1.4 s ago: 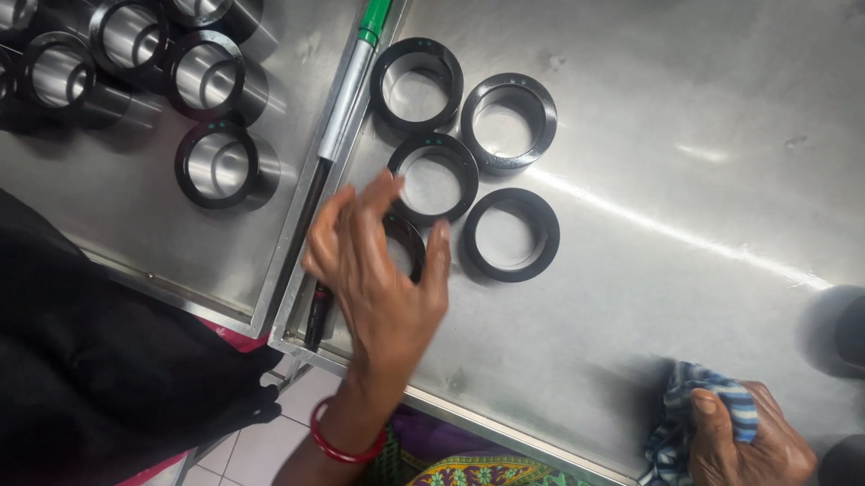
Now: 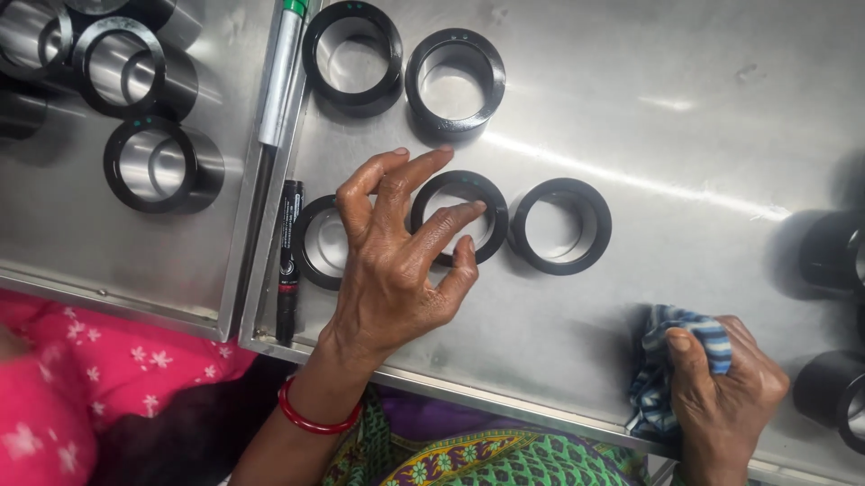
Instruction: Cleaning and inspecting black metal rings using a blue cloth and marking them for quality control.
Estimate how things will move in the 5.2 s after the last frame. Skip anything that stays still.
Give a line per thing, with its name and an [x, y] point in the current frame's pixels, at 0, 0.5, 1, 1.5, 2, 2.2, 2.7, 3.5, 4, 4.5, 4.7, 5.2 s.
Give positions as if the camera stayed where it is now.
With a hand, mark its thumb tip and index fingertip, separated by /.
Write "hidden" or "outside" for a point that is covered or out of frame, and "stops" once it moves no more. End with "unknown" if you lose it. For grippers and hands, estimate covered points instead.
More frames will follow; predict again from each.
black marker pen: [288, 262] [288, 262] [288, 262] [285, 217] [217, 226] [502, 314] [829, 252] [717, 231] [724, 226] [730, 228] [771, 257] outside
blue striped cloth: [676, 362] [661, 360] [655, 363] [672, 329] [658, 292] [700, 351] stops
black metal ring with green dots: [458, 220] [446, 221] [549, 201] stops
left hand: [463, 243]/[476, 215] [453, 245]/[476, 219] [438, 258]/[459, 240] [288, 225]/[273, 220] [265, 289]/[240, 283] [434, 349]/[416, 321] [592, 428]/[566, 423] [583, 401]/[558, 399] [578, 397]/[556, 398] [577, 395]/[552, 398] [575, 397]/[548, 402] [545, 386]/[534, 401]
right hand: [670, 318]/[676, 350] [655, 321]/[663, 349] [648, 327]/[655, 355] [667, 323]/[667, 309] [604, 284]/[619, 269] [508, 344]/[510, 303] [785, 238]/[756, 288] [642, 207]/[667, 202] [666, 206]/[689, 206] [661, 212]/[688, 202] [720, 226]/[727, 230] [826, 219]/[825, 219]

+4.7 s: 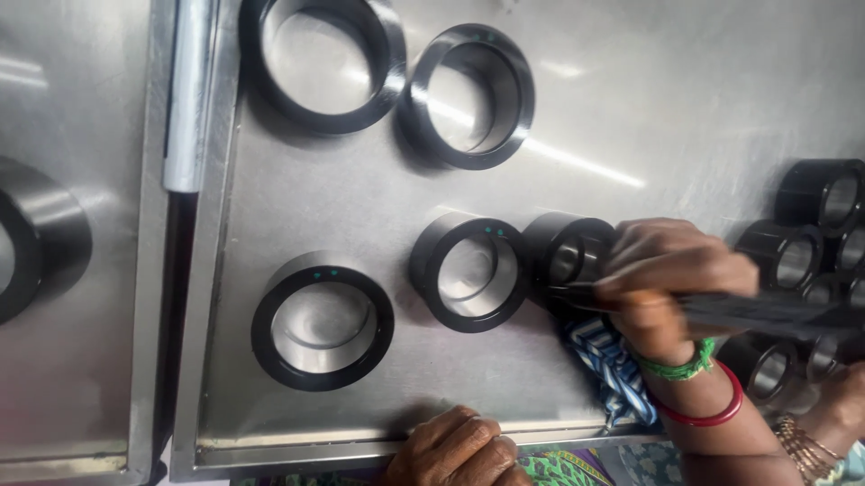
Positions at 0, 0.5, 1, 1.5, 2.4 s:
black marker pen: [710, 311] [761, 246] [799, 259] outside [726, 394]
plain black metal ring: [572, 252] [572, 252] [572, 252] [583, 330] [563, 377]
left hand: [528, 466]/[497, 473] [492, 462]/[481, 472] [541, 380]/[529, 332] [558, 379]/[562, 353] [565, 393]/[503, 345]
right hand: [653, 280]/[643, 268] [717, 240]/[707, 234] [768, 250]/[710, 262] [858, 350]/[823, 336] [652, 398]/[660, 365]

